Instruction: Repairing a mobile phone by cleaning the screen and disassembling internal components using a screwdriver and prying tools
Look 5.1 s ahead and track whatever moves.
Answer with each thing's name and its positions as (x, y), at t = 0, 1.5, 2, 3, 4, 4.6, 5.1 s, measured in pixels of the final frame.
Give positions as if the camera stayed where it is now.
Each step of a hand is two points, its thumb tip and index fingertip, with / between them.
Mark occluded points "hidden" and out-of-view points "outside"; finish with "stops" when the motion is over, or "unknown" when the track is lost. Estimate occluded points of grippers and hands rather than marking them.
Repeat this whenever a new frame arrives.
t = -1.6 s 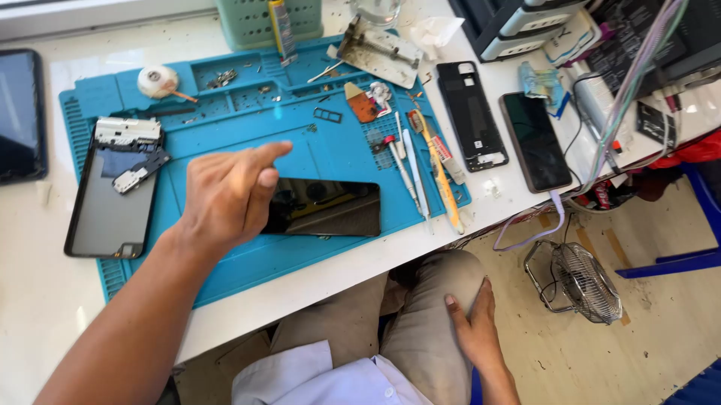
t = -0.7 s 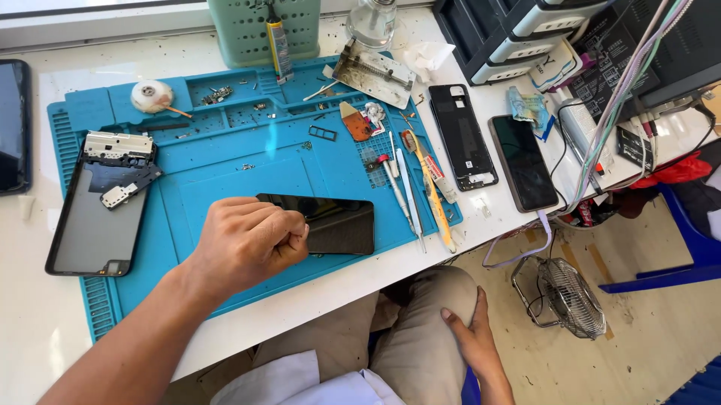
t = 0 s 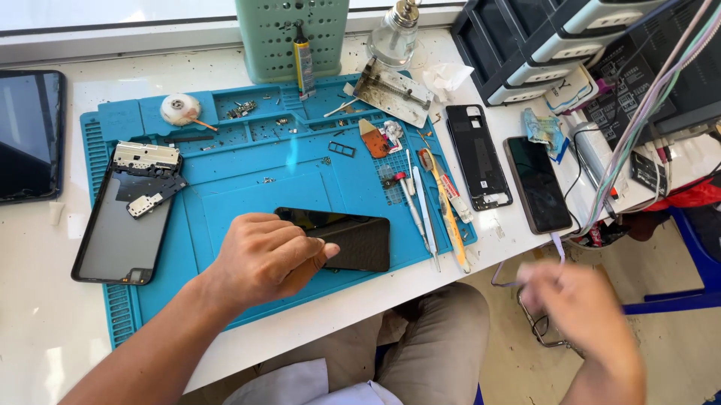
crumpled white tissue: (448, 78) hidden outside (428, 11) (263, 209) (281, 193) (281, 201)
left hand: (336, 248)/(309, 257) (322, 238)/(285, 260) (322, 240)/(289, 261) (333, 250)/(302, 265) (375, 297)/(320, 231) (377, 302)/(322, 233) (377, 303)/(320, 234)
right hand: (532, 280)/(517, 279) outside (419, 15)/outside (436, 12)/outside (279, 200)/(265, 209) (286, 211)/(277, 208) (280, 217)/(273, 213)

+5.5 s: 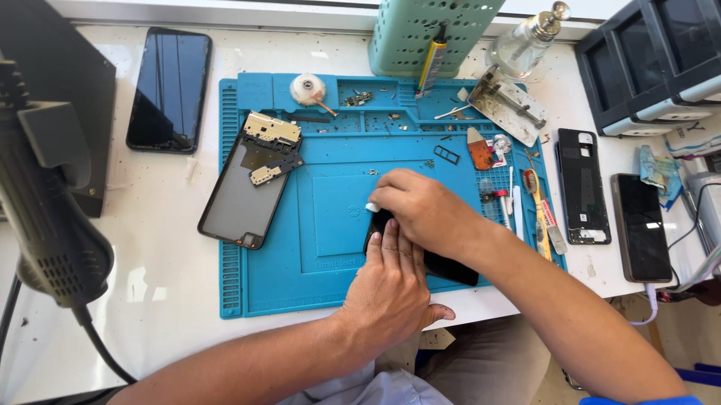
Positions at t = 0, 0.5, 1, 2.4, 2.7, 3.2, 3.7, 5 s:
crumpled white tissue: (373, 207) (416, 179) (557, 21) (377, 203) (381, 192) (396, 174) (379, 207) (445, 225)
right hand: (384, 210)/(375, 205) (426, 183)/(415, 180) (566, 15)/(550, 11) (386, 197)/(378, 206) (383, 217)/(372, 214) (388, 187)/(381, 193) (391, 201)/(378, 204) (453, 222)/(448, 229)

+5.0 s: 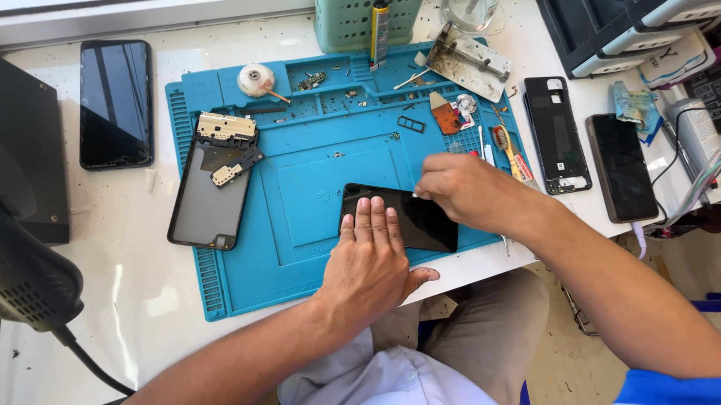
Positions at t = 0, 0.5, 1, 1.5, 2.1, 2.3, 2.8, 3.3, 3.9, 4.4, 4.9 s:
crumpled white tissue: (417, 195) (405, 194) (394, 192) (451, 200) (341, 188) (356, 188) (439, 197) (456, 203) (474, 215) (465, 231) (455, 217)
left hand: (438, 273)/(390, 210) (442, 279)/(411, 207) (441, 276)/(409, 211) (440, 275)/(411, 211) (441, 278)/(407, 209) (438, 278)/(410, 209) (439, 278)/(410, 212) (439, 278)/(411, 211) (440, 279)/(411, 211) (440, 282)/(411, 210) (438, 288)/(410, 211)
right hand: (423, 190)/(421, 198) (397, 190)/(394, 196) (414, 191)/(405, 195) (463, 194)/(453, 201) (361, 187)/(365, 190) (380, 192)/(382, 193) (453, 195)/(444, 199) (463, 206)/(459, 202) (474, 199)/(470, 207) (465, 213)/(463, 223) (462, 208)/(458, 212)

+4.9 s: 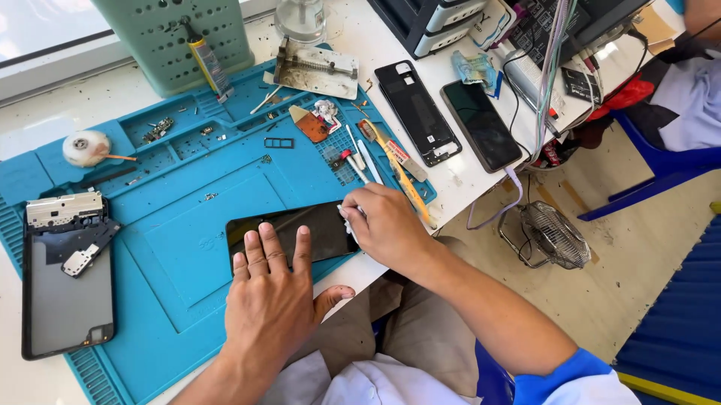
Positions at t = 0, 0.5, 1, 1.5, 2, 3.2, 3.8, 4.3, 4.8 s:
crumpled white tissue: (346, 219) (354, 232) (348, 210) (361, 256) (385, 238) (357, 259) (363, 258) (340, 260) (383, 256)
right hand: (349, 209)/(348, 213) (350, 215)/(353, 224) (343, 195)/(341, 195) (352, 239)/(353, 237) (382, 219)/(378, 221) (359, 251)/(347, 247) (365, 245)/(359, 244) (351, 257)/(341, 260) (381, 240)/(378, 237)

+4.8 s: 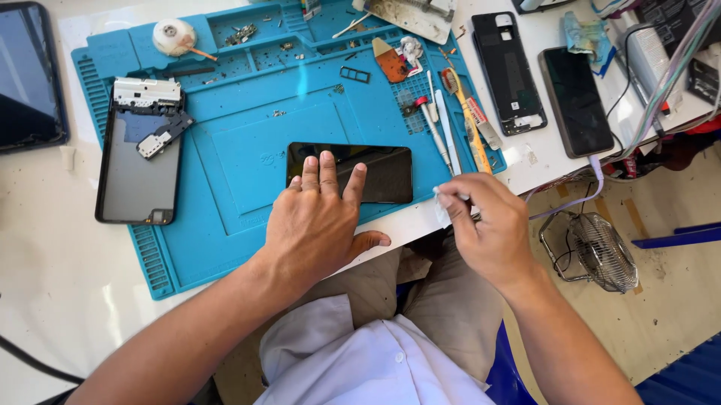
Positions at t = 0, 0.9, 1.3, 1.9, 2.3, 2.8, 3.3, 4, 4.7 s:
crumpled white tissue: (442, 209) (406, 210) (385, 204) (294, 205) (303, 203) (316, 203) (357, 201) (467, 200) (447, 66)
left hand: (392, 244)/(360, 162) (347, 173)/(337, 179) (354, 189)/(346, 167) (347, 180)/(345, 166) (340, 183)/(344, 172) (345, 185)/(346, 170) (339, 184)/(343, 171) (350, 207)/(347, 151) (328, 214)/(332, 146)
right hand: (445, 192)/(441, 189) (408, 204)/(403, 204) (397, 198)/(382, 202) (290, 205)/(288, 206) (304, 203)/(298, 205) (323, 203)/(313, 207) (361, 202)/(353, 203) (478, 191)/(472, 176) (456, 64)/(456, 48)

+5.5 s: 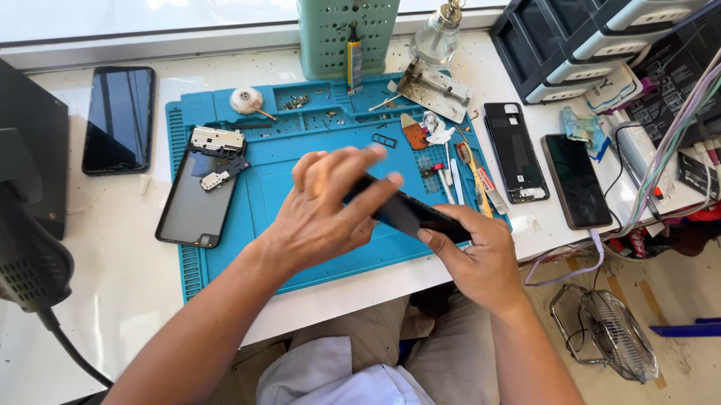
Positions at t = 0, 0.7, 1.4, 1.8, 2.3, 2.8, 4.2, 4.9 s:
black Oppo phone with open back: (403, 207) (367, 190) (382, 222) (387, 222) (388, 216) (393, 214) (390, 222) (388, 218)
left hand: (371, 208)/(398, 184) (375, 200)/(382, 184) (360, 219)/(381, 209) (368, 216)/(384, 209) (369, 212)/(387, 213) (376, 213)/(403, 203) (372, 218)/(392, 209) (389, 221)/(398, 218)
right hand: (425, 232)/(426, 218) (390, 262)/(378, 226) (412, 248)/(424, 233) (416, 244)/(423, 227) (420, 240)/(424, 217) (420, 237)/(424, 240) (421, 246)/(420, 251) (418, 245)/(417, 249)

